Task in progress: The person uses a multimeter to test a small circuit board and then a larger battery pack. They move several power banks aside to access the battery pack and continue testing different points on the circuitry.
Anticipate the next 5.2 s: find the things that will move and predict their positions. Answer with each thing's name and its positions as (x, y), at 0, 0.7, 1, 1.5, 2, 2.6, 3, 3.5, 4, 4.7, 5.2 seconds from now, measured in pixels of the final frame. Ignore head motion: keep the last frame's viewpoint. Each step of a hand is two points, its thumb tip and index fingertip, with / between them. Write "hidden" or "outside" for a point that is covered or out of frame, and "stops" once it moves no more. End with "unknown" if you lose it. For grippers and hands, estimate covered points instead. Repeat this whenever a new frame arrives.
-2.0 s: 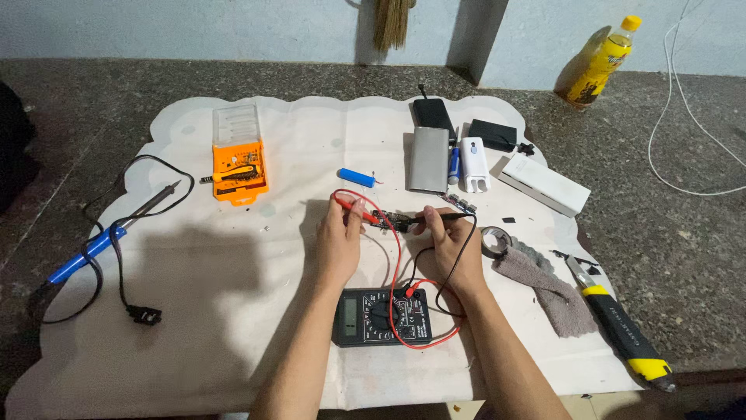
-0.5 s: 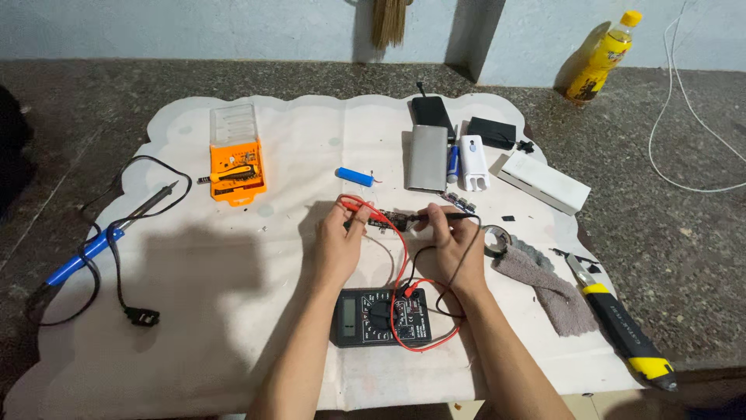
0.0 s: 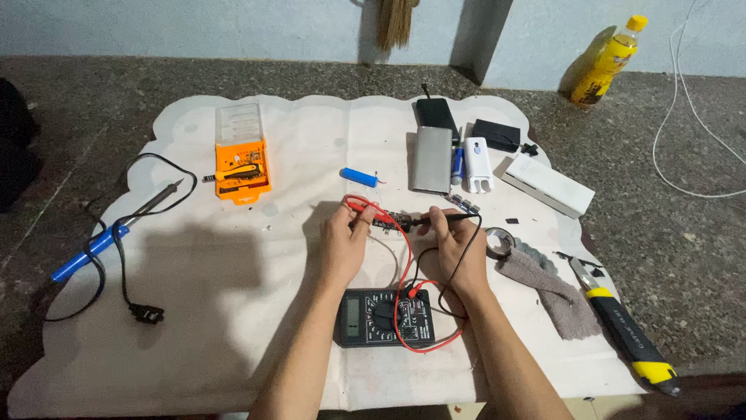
red multimeter probe: (372, 213) (374, 215) (374, 215) (374, 215) (374, 215) (376, 215) (373, 211) (373, 211) (365, 213) (355, 210) (357, 211)
black multimeter probe: (443, 218) (443, 219) (448, 217) (446, 218) (447, 218) (440, 219) (443, 220) (440, 218) (433, 221) (433, 221) (426, 222)
right hand: (434, 209)/(424, 225) (434, 208)/(426, 225) (445, 207)/(432, 223) (442, 207)/(430, 220) (442, 209)/(429, 222) (433, 208)/(427, 227) (436, 208)/(427, 221) (433, 209)/(426, 221) (424, 213)/(417, 227) (423, 213)/(417, 231) (417, 217)/(416, 229)

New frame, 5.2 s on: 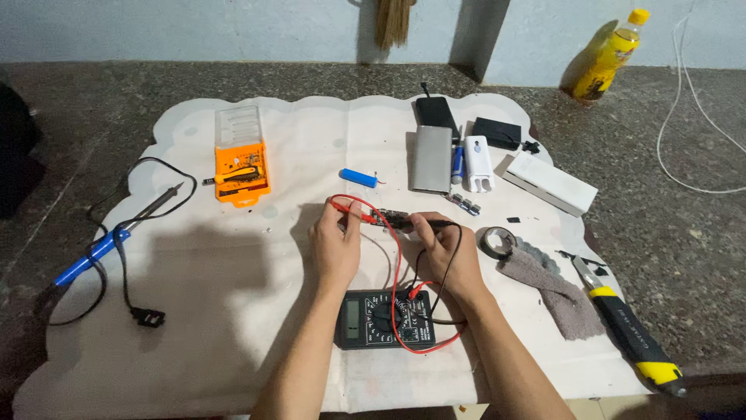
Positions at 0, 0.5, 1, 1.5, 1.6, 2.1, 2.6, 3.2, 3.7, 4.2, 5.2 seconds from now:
right hand: (415, 218)/(414, 230) (407, 224)/(404, 221) (408, 225)/(404, 219) (409, 224)/(404, 219) (408, 225)/(405, 221) (409, 224)/(405, 215) (406, 225)/(404, 217) (414, 219)/(411, 215) (415, 217)/(414, 225) stops

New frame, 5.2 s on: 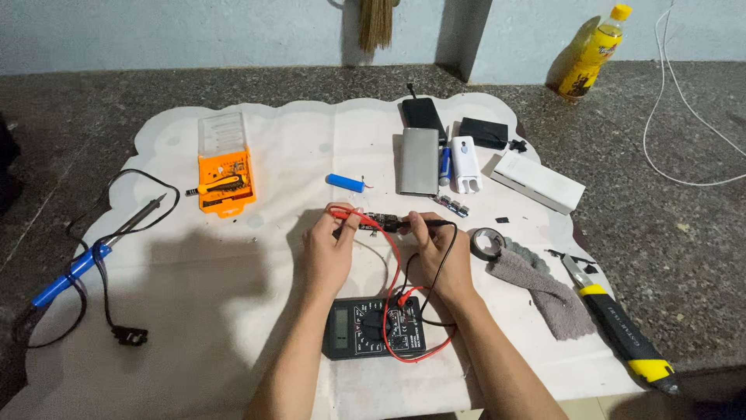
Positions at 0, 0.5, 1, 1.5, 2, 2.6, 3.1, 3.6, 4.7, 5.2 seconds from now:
red multimeter probe: (353, 217) (353, 218) (339, 191) (348, 183) (352, 187) (349, 190) (344, 193) (336, 190) (326, 181) (332, 188)
black multimeter probe: (422, 223) (435, 187) (432, 193) (428, 191) (419, 195) (412, 196) (408, 200) stops
left hand: (356, 221)/(348, 219) (356, 212)/(352, 214) (329, 169)/(340, 180) (350, 170)/(356, 183) (354, 172)/(361, 178) (351, 177)/(357, 184) (345, 177)/(353, 185) (336, 179)/(342, 192) (321, 160)/(336, 189) (332, 170)/(337, 194)
right hand: (412, 215)/(408, 230) (428, 177)/(417, 199) (429, 174)/(418, 199) (426, 174)/(415, 200) (411, 183)/(404, 206) (406, 187)/(398, 207) (401, 189)/(395, 212) (403, 184)/(395, 204) stops

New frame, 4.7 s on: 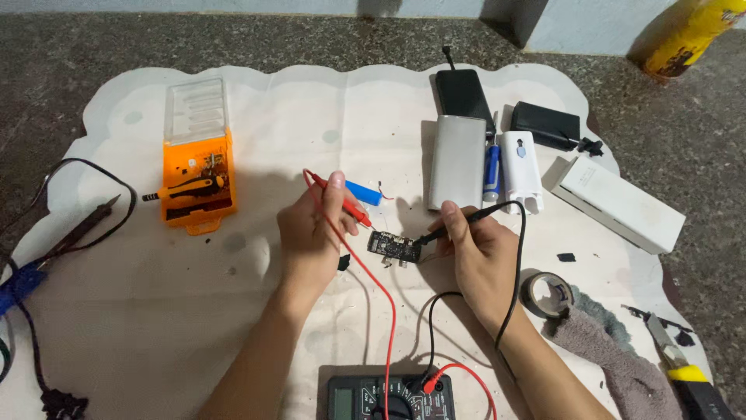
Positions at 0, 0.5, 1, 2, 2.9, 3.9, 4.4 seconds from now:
red multimeter probe: (343, 202) (350, 207) (351, 210) stops
black multimeter probe: (457, 224) (455, 222) (453, 224) (425, 232) (422, 230) (431, 230) (429, 231)
left hand: (336, 174)/(356, 211) (350, 183)/(357, 214) (353, 189)/(360, 198) (356, 192)/(364, 210) (357, 189)/(361, 211) (354, 188)/(361, 214) (350, 188)/(360, 212)
right hand: (446, 206)/(435, 230) (448, 206)/(434, 229) (444, 209)/(430, 233) (402, 264)/(403, 226) (396, 273)/(400, 224) (412, 268)/(409, 225) (410, 268)/(409, 226)

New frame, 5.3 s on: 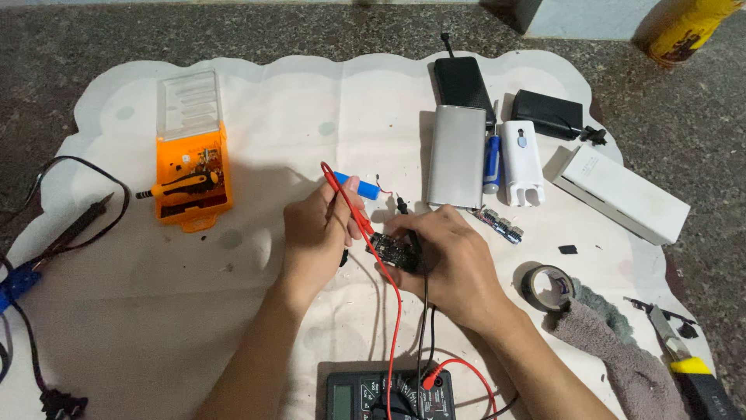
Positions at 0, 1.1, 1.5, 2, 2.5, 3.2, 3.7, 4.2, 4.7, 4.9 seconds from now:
black multimeter probe: (411, 233) (431, 228) (430, 227) (427, 232) (417, 234) (421, 232) (441, 225) (467, 196) (471, 209) (470, 211)
small black circuit board: (393, 251) (398, 241) (398, 242) (398, 243) (398, 243) (401, 241) stops
right hand: (387, 276)/(394, 228) (415, 260)/(406, 223) (415, 264)/(410, 223) (411, 263)/(407, 225) (399, 269)/(395, 225) (400, 265)/(400, 224) (428, 266)/(418, 224) (457, 224)/(441, 194) (465, 186)/(450, 220) (467, 187)/(451, 223)

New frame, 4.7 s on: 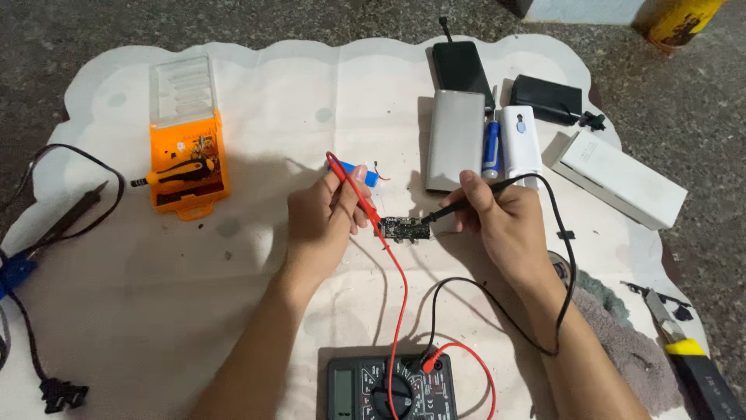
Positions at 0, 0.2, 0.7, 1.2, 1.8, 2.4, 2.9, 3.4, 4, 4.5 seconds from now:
red multimeter probe: (358, 195) (359, 197) (387, 208) (389, 208) (389, 208) (375, 199) (373, 199) (374, 198) (376, 196) (381, 196)
left hand: (359, 170)/(367, 196) (360, 172)/(368, 197) (392, 194)/(400, 201) (391, 197)/(402, 196) (393, 197)/(403, 198) (379, 184)/(386, 198) (377, 182)/(383, 195) (377, 183)/(384, 197) (379, 182)/(386, 194) (388, 185)/(387, 190)
right hand: (465, 175)/(450, 210) (467, 176)/(451, 213) (476, 173)/(460, 207) (474, 173)/(458, 209) (472, 173)/(458, 209) (475, 170)/(459, 205) (473, 174)/(457, 208) (474, 171)/(457, 206) (480, 168)/(462, 205) (488, 164)/(466, 202)

